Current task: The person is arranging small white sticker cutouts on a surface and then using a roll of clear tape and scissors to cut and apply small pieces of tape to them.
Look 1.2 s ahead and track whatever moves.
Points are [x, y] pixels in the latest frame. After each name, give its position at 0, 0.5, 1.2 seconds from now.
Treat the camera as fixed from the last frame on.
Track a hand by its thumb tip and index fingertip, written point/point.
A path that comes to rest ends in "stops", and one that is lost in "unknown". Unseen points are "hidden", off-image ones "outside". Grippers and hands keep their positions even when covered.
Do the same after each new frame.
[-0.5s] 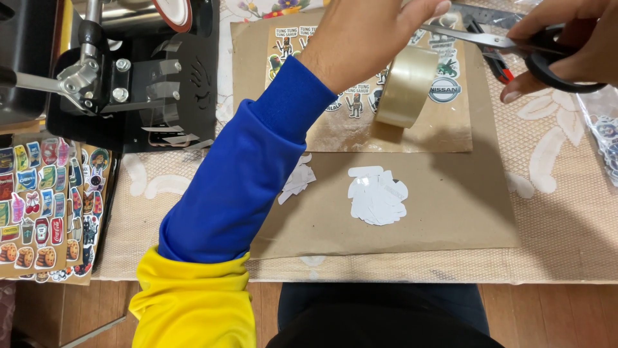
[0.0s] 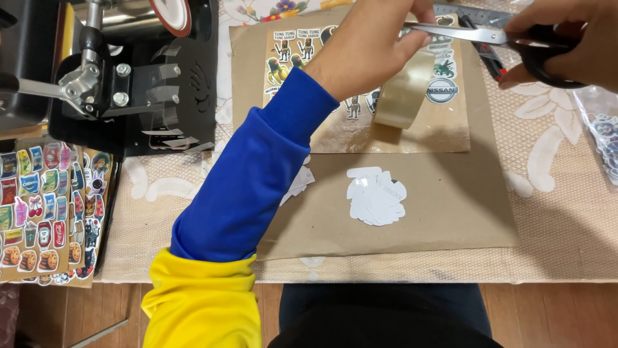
black-handled scissors: [509, 39] [548, 47] [500, 40]
left hand: [423, 32]/[428, 20] [427, 22]/[425, 24] [425, 17]/[423, 23]
right hand: [513, 75]/[516, 37] [543, 103]/[557, 46] [494, 93]/[496, 43]

